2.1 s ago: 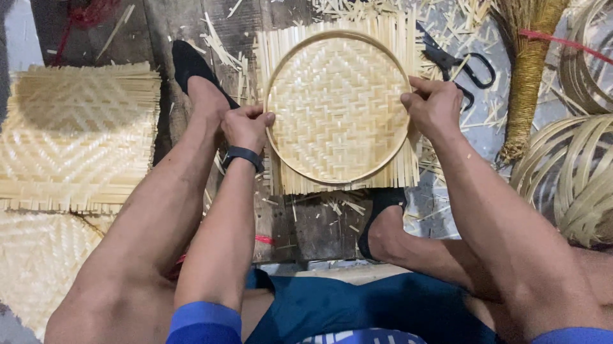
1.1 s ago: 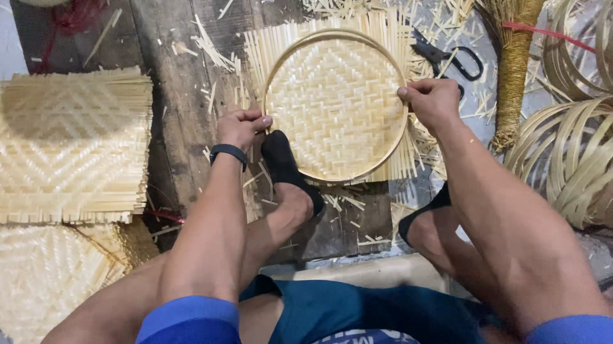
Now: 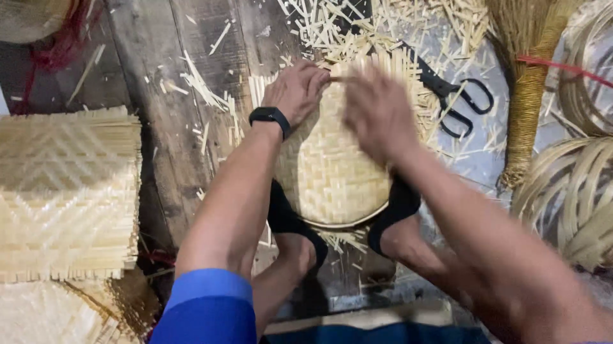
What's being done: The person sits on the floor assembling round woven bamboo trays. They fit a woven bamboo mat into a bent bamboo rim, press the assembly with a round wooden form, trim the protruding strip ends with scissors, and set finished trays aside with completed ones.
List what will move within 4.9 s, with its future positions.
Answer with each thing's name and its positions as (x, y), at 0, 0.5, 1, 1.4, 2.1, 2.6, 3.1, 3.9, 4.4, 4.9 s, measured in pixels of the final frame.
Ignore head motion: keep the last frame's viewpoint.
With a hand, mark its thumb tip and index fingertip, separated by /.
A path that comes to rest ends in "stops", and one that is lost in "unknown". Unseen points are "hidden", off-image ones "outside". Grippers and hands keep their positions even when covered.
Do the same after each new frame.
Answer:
woven bamboo mat (tray base): (335, 153) (340, 164) (338, 166) (336, 136) (341, 160) (343, 167) (348, 185) (338, 186) (339, 176) (337, 187)
round bamboo rim: (335, 153) (340, 165) (338, 166) (336, 138) (340, 162) (343, 167) (348, 185) (338, 186) (338, 176) (335, 188)
round wooden form: hidden hidden hidden hidden hidden (348, 170) (356, 186) (345, 186) (345, 178) (343, 190)
black scissors: (446, 92) (446, 92) (446, 92) (446, 92) (446, 92) (446, 92) (446, 92) (434, 137) (417, 136) (398, 142)
left hand: (328, 79)/(326, 86) (326, 83)/(313, 101) (278, 104)/(277, 129) (239, 106)/(233, 102) (247, 163)/(263, 164) (266, 153)/(261, 145) (330, 194)/(288, 162) (328, 143)/(316, 126) (384, 182)/(347, 139) (378, 202)/(366, 149)
right hand: (340, 126)/(343, 111) (381, 90)/(387, 94) (398, 98)/(396, 118) (518, 59)/(516, 54) (444, 145)/(419, 147) (430, 157)/(421, 149) (363, 173)/(375, 128) (440, 172)/(446, 160) (431, 168)/(455, 146) (416, 161)/(438, 141)

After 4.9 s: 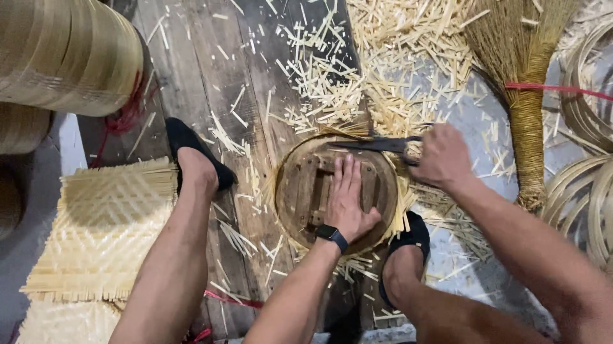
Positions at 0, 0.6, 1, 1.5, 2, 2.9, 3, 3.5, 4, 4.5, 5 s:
woven bamboo mat (tray base): (337, 193) (331, 190) (330, 179) (334, 184) (332, 187) (333, 183) (333, 190) (333, 190) (330, 189) hidden hidden
round bamboo rim: (336, 194) (331, 190) (330, 179) (334, 184) (333, 187) (333, 184) (333, 190) stops
round wooden form: (335, 194) (331, 190) (330, 180) (335, 184) (334, 187) (333, 185) (333, 191) stops
black scissors: (397, 145) (408, 145) (386, 129) (399, 138) (402, 137) (387, 132) (405, 143) (417, 146) (410, 145) (410, 142) (397, 146)
left hand: (371, 204)/(353, 155) (353, 221)/(366, 171) (375, 190)/(335, 162) (369, 216)/(349, 171) (352, 227)/(352, 185) (365, 203)/(338, 156) (360, 211)/(345, 159) (347, 231)/(363, 182) (347, 220)/(351, 187) (358, 216)/(340, 178) (351, 231)/(349, 187)
right hand: (414, 162)/(434, 140) (426, 150)/(439, 143) (415, 145)/(428, 138) (421, 145)/(437, 143) (427, 142)/(440, 142) (409, 145)/(428, 140) (427, 149)/(440, 147) (436, 160)/(449, 152) (430, 151)/(442, 144) (431, 150)/(446, 144) (413, 154)/(430, 144)

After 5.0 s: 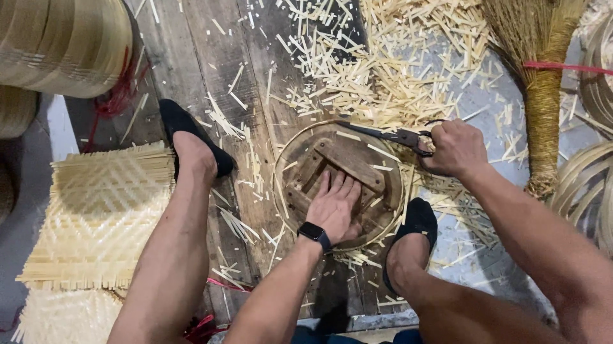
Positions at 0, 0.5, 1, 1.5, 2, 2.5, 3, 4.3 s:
round bamboo rim: (338, 185) (339, 184) (337, 186) (337, 189) (343, 198) (340, 193) (335, 192) (347, 176)
round wooden form: (338, 185) (340, 184) (337, 186) (337, 189) (341, 195) (341, 195) (341, 195) (348, 175)
black scissors: (407, 139) (418, 141) (417, 135) (410, 122) (463, 119) stops
left hand: (358, 225)/(356, 179) (359, 225)/(357, 180) (344, 228)/(358, 187) (334, 238)/(359, 197) (353, 127)/(346, 132) (355, 125)/(343, 128) (290, 151)/(286, 152) (314, 216)/(305, 218)
right hand: (422, 147)/(441, 137) (441, 150)/(454, 148) (440, 154)/(449, 144) (433, 137)/(439, 135) (405, 169)/(414, 160) (395, 170)/(398, 173) (394, 202)/(399, 199) (406, 182)/(414, 170)

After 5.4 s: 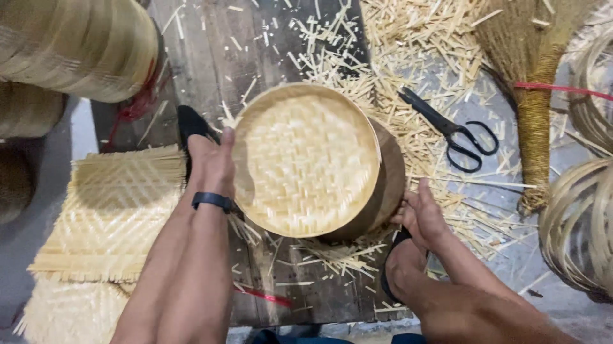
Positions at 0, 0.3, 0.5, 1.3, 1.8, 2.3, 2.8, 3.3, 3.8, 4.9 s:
woven bamboo mat (tray base): (305, 161) (325, 161) (316, 162) (234, 75) outside stops
round bamboo rim: (305, 161) (325, 161) (316, 162) (235, 76) outside stops
square woven bamboo mat with diamond pattern: (115, 214) (115, 214) (115, 214) (115, 214) (115, 214) (97, 232) (165, 145) (329, 171) (300, 170) (328, 165)
left hand: (226, 126)/(224, 142) (284, 131)/(262, 115) (392, 192)/(375, 160) (250, 130)/(256, 118) (196, 167)/(185, 151) (154, 221)/(151, 222) (179, 247)/(179, 228) (276, 179)/(257, 176) (279, 186)/(270, 187) (278, 178)/(259, 173)
right hand: (422, 178)/(388, 185) (414, 190)/(395, 201) (408, 192)/(394, 206) (419, 211)/(410, 223) (416, 211)/(401, 221) (377, 226)/(377, 242) (419, 176)/(394, 185) (395, 175)/(398, 172) (322, 205)/(314, 178) outside

